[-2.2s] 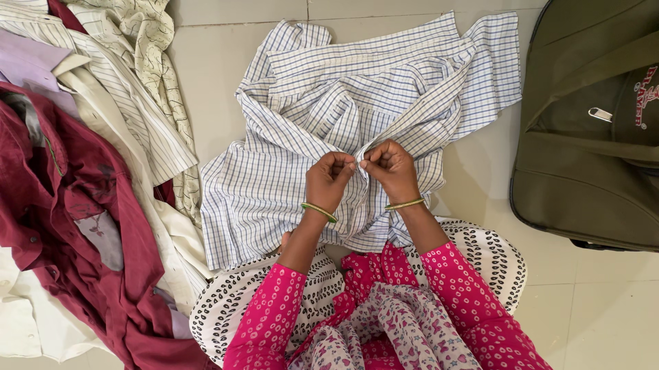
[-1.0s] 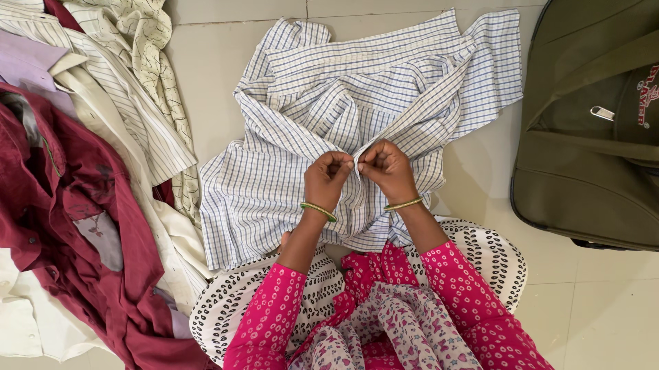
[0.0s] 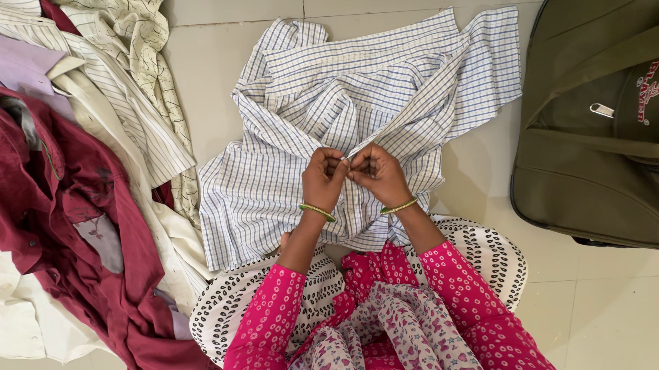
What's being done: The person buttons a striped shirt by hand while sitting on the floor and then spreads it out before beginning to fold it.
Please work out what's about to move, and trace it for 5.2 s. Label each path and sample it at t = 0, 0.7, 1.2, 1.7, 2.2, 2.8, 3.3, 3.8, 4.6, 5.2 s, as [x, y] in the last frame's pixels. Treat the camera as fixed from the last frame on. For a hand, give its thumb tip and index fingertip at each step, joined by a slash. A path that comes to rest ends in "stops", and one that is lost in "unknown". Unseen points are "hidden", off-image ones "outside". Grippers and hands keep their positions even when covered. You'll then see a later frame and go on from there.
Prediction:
left hand: [345, 161]/[340, 155] [345, 161]/[335, 157] [343, 190]/[338, 180] [302, 135]/[304, 129] [278, 99]/[261, 85] [298, 67]/[279, 41] [318, 157]/[319, 147] [327, 158]/[329, 148] [335, 154]/[333, 150] [350, 154]/[349, 148]
right hand: [351, 174]/[357, 165] [351, 171]/[358, 162] [353, 197]/[351, 183] [340, 186]/[344, 177] [332, 211]/[325, 198] [330, 205]/[323, 186] [367, 152]/[369, 139] [363, 168]/[362, 152] [371, 156]/[373, 152] [366, 153]/[377, 144]

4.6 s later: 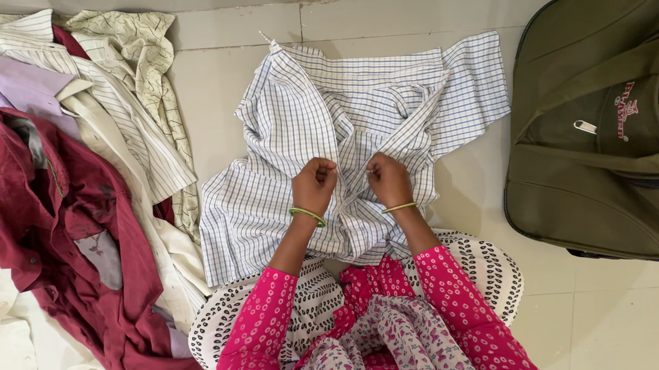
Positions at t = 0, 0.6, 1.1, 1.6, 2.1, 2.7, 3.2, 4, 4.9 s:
left hand: [334, 171]/[332, 167] [349, 171]/[347, 165] [353, 171]/[351, 165] [351, 171]/[350, 166] [350, 170]/[348, 166] [355, 170]/[350, 168] [348, 169]/[339, 158] [345, 168]/[333, 164] [343, 173]/[338, 160]
right hand: [369, 173]/[372, 168] [364, 170]/[375, 161] [360, 172]/[371, 162] [360, 172]/[372, 162] [362, 170]/[369, 162] [357, 174]/[365, 165] [352, 180]/[360, 170] [350, 181]/[356, 168] [366, 166]/[366, 153]

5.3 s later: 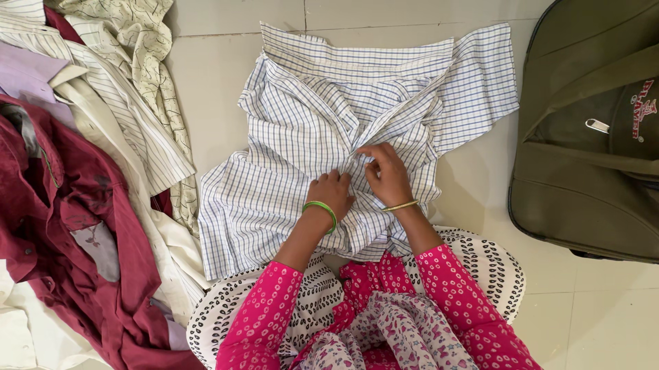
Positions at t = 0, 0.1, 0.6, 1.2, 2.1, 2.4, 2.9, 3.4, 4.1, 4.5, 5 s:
white shirt with blue checked stripes: [346, 149] [346, 149] [347, 150] [345, 165] stops
left hand: [353, 200]/[345, 180] [353, 201]/[344, 184] [353, 203]/[343, 190] [355, 226]/[353, 216] [335, 162]/[334, 152] [335, 162]/[333, 149] [338, 156]/[333, 155] [335, 170]/[334, 163] [351, 165]/[349, 159] stops
right hand: [368, 167]/[359, 151] [364, 170]/[353, 157] [361, 174]/[351, 161] [373, 154]/[378, 151] [361, 158]/[367, 154] [367, 158]/[371, 155] [363, 161]/[375, 148] stops

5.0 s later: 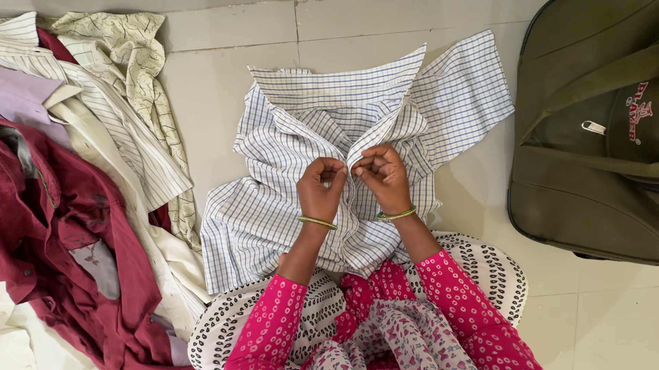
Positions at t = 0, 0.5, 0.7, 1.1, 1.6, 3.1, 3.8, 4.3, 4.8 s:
left hand: [345, 169]/[340, 166] [351, 172]/[346, 167] [350, 169]/[344, 167] [343, 168]/[338, 164] [340, 166]/[329, 162] [344, 203]/[343, 194] [337, 177]/[337, 169] [334, 168]/[329, 167] [339, 167]/[337, 164]
right hand: [357, 171]/[366, 155] [355, 173]/[365, 159] [354, 174]/[363, 161] [349, 177]/[358, 164] [347, 178]/[355, 160] [344, 175]/[351, 161] [349, 173]/[350, 168] stops

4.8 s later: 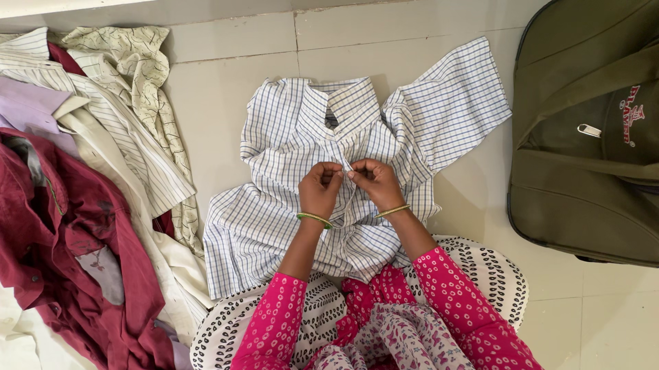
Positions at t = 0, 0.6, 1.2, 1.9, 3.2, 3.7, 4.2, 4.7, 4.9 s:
white shirt with blue checked stripes: [339, 176] [339, 176] [338, 176] [338, 176] [336, 176] [336, 175] [333, 170] [305, 154] [306, 154]
left hand: [340, 172]/[339, 169] [339, 172]/[337, 170] [341, 171]/[340, 169] [340, 169]/[333, 168] [328, 165]/[315, 156] [326, 166]/[321, 160] [320, 173]/[309, 143] [265, 163]/[235, 143] [276, 165]/[256, 143]
right hand: [350, 174]/[349, 170] [351, 171]/[348, 170] [348, 175]/[349, 172] [344, 180]/[348, 177] [350, 169]/[349, 166] [337, 202]/[340, 187] [336, 234]/[332, 204] [331, 242]/[312, 223] [338, 227]/[319, 215]

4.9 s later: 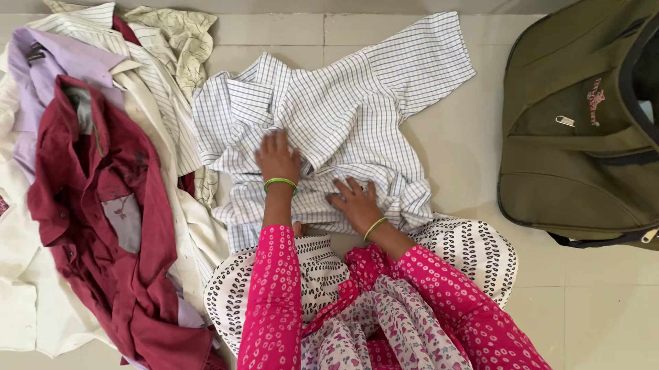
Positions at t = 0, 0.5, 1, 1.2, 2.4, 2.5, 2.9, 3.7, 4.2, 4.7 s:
white shirt with blue checked stripes: [323, 142] [334, 119] [338, 118] [339, 110] [349, 101] [350, 99] [351, 97] [358, 97] stops
left hand: [296, 151]/[282, 131] [285, 158]/[261, 142] [317, 165]/[308, 142] [302, 160]/[288, 137] [308, 195]/[268, 159] [307, 200]/[270, 160] [284, 182]/[274, 159] [211, 148]/[190, 130] [262, 147]/[209, 134] [218, 147]/[186, 140]
right hand: [347, 207]/[330, 196] [432, 154]/[423, 143] [346, 218]/[340, 189] [378, 186]/[366, 174] [417, 158]/[410, 146] [425, 149]/[417, 138] [435, 120]/[424, 113] [413, 161]/[419, 140] [395, 176]/[413, 158] [445, 159]/[444, 151]

